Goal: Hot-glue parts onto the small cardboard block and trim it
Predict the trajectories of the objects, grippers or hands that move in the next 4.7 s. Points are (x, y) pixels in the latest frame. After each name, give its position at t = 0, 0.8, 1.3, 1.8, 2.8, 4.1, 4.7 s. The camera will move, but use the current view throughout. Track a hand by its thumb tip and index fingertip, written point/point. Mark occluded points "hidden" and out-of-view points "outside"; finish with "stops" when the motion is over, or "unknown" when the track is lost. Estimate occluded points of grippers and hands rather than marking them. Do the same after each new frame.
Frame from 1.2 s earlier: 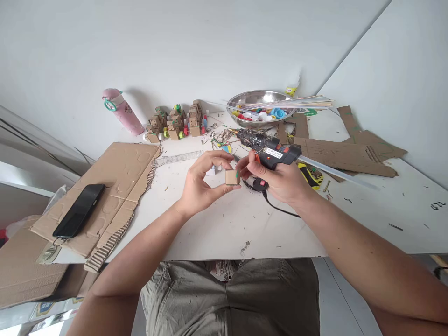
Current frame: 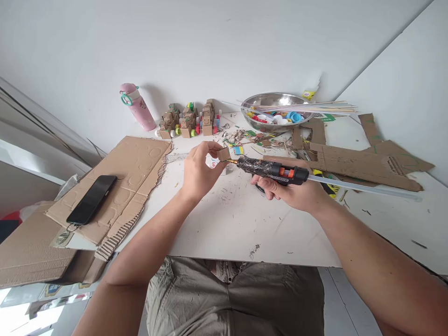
black hot glue gun: (272, 171) (271, 172) (272, 172) (269, 175) hidden (285, 165) (283, 166)
small cardboard block: (223, 154) (224, 155) (222, 155) (224, 155) (228, 157) (248, 169) (246, 168)
left hand: (219, 158)/(219, 151) (218, 160)/(220, 152) (217, 157)/(217, 151) (218, 159)/(219, 152) (235, 163)/(221, 155) (260, 176)/(244, 168) (257, 173)/(244, 170)
right hand: (255, 179)/(257, 184) (247, 185)/(260, 188) (249, 181)/(270, 185) (241, 186)/(262, 184) unknown

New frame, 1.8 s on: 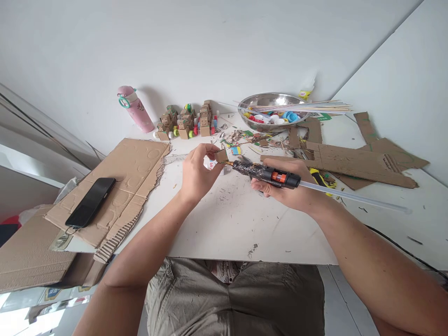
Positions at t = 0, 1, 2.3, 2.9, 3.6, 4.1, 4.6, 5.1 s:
black hot glue gun: (266, 175) hidden (280, 165) (279, 166) (282, 166) (300, 144) (269, 157) (251, 192)
small cardboard block: (221, 156) (225, 157) (244, 169) (243, 168) (238, 166) (229, 155) (233, 158) (246, 176)
left hand: (216, 160)/(216, 152) (232, 163)/(218, 156) (256, 175)/(241, 168) (253, 173)/(241, 170) (248, 170)/(238, 168) (234, 156)/(227, 162) (238, 167)/(231, 158) (242, 179)/(247, 170)

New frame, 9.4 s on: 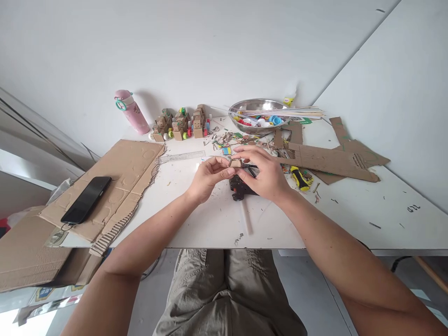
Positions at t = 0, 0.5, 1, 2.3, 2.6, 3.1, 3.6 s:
small cardboard block: (236, 163) (234, 161) (217, 152) (210, 152) stops
black scissors: (249, 171) (249, 171) (247, 171) (227, 174) stops
left hand: (237, 169)/(225, 167) (235, 172)/(225, 159) (220, 156)/(207, 149) (207, 155)/(203, 148) (207, 154)/(206, 150) stops
right hand: (233, 166)/(226, 161) (229, 166)/(220, 157) (244, 165)/(249, 169) (218, 178)/(230, 174) stops

